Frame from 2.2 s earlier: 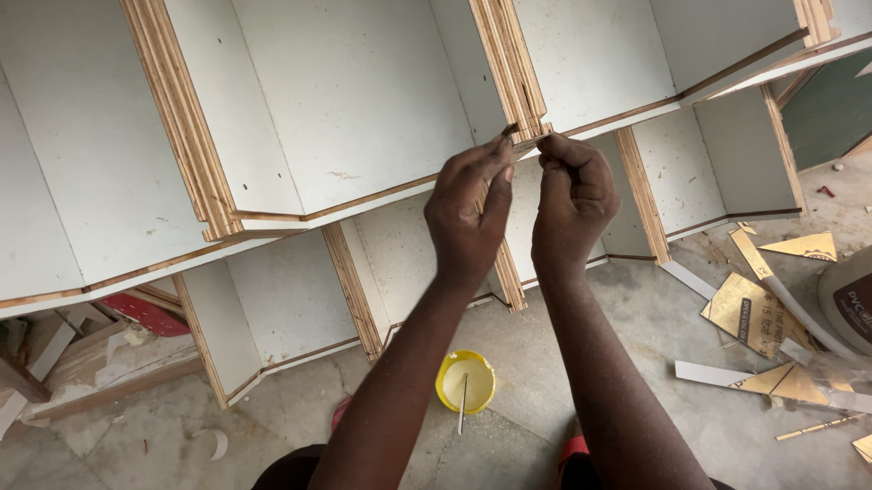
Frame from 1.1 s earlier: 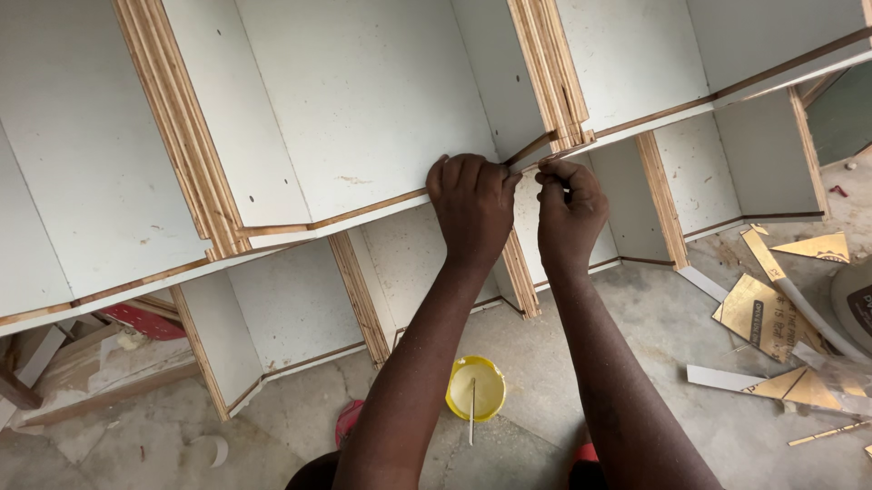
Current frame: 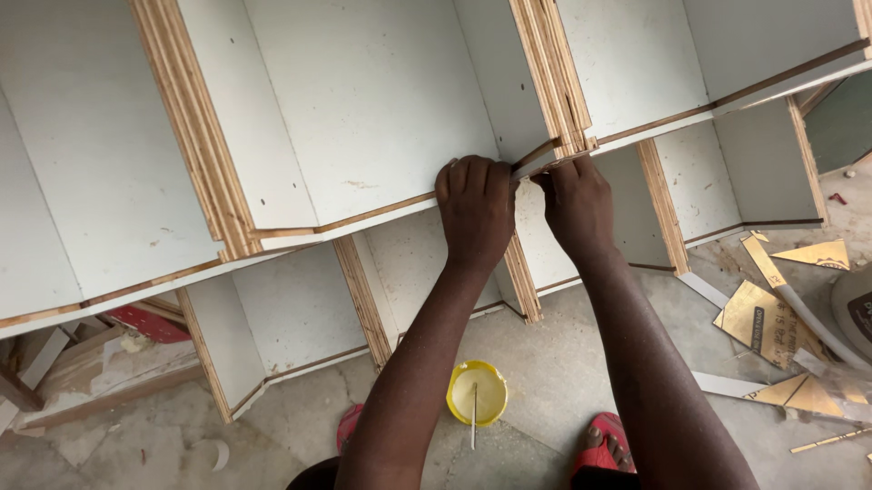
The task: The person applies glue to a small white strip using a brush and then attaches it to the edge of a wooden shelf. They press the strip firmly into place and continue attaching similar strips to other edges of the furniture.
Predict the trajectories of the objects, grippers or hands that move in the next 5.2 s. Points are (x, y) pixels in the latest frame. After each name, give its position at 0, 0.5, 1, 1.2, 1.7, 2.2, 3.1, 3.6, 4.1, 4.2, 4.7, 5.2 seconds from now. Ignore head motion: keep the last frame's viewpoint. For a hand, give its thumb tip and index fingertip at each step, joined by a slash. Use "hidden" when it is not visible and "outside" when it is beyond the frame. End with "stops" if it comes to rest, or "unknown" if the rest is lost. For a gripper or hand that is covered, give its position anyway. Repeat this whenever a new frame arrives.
left hand: (509, 181)/(504, 172) (518, 186)/(510, 162) (529, 190)/(511, 151) (547, 176)/(521, 143) (546, 172)/(515, 135) (546, 172)/(518, 141) (523, 176)/(508, 146) (538, 160)/(521, 148) (544, 157)/(530, 144) (543, 155)/(532, 144) (543, 156)/(522, 147) (537, 158)/(516, 150)
right hand: (538, 177)/(544, 165) (536, 161)/(576, 121) (527, 175)/(537, 161) (551, 160)/(573, 134) (543, 169)/(561, 145) (538, 171)/(556, 147) (533, 168)/(553, 142) (551, 150)/(570, 120) (556, 143)/(572, 119) (560, 144)/(572, 119) (551, 147)/(565, 123) (552, 144)/(559, 124)

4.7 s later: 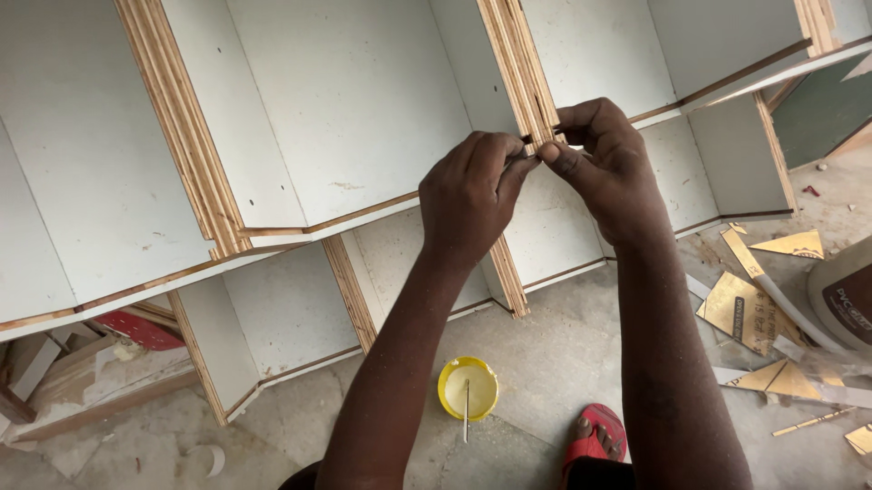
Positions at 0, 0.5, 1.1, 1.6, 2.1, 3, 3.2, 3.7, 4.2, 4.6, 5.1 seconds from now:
short white strip with gold backing: (533, 158) (529, 157) (538, 158) hidden hidden (505, 171) stops
white strip with black-lined gold backing: hidden hidden hidden hidden outside (814, 474) (806, 479) (821, 476) outside outside outside
left hand: (534, 158)/(514, 150) (529, 160)/(508, 153) (500, 172)/(493, 161) unknown
right hand: (542, 149)/(555, 125) (542, 146)/(549, 127) (549, 141)/(556, 119) (819, 420)/(832, 429) outside outside outside outside outside outside outside

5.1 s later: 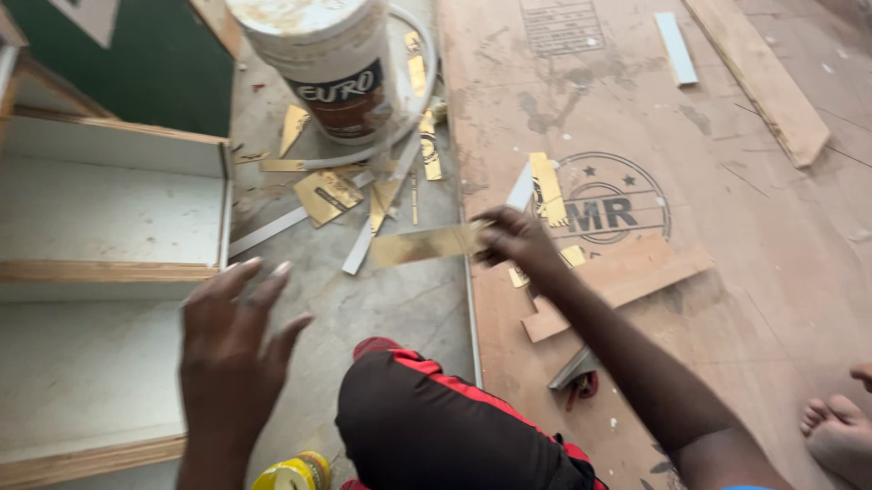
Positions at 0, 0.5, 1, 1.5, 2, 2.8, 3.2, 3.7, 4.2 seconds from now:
white strip with black-lined gold backing: (428, 245) (585, 236) (608, 245) (608, 245) (608, 245) (608, 245) hidden hidden hidden
white strip with lettered gold backing: (549, 191) (549, 191) (534, 177) (170, 306) (102, 389) (135, 383) (10, 317) outside outside
left hand: (308, 323)/(282, 272) (293, 331)/(279, 296) (286, 326)/(271, 297) (193, 295)/(155, 258) (112, 348)/(88, 325) (155, 330)/(121, 304) (127, 258)/(113, 247) outside outside
right hand: (489, 234)/(480, 222) (608, 221)/(623, 211) (547, 201)/(560, 199) (346, 267)/(326, 219) (318, 305)/(289, 233) (326, 272)/(324, 258) (234, 276)/(231, 227) (41, 216)/(46, 176) outside

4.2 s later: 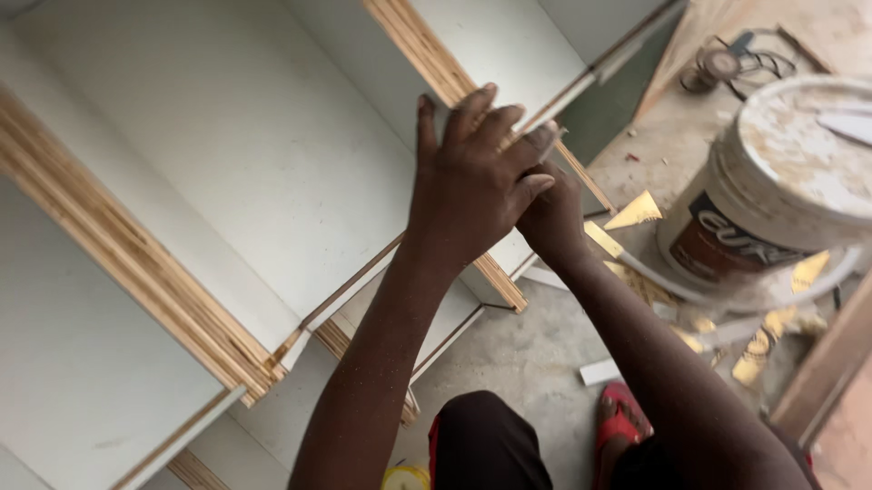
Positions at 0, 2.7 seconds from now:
white strip with lettered gold backing: (542, 147) (497, 157)
left hand: (547, 182)/(547, 127) (513, 187)/(497, 149)
right hand: (503, 180)/(516, 167) (463, 201)/(483, 186)

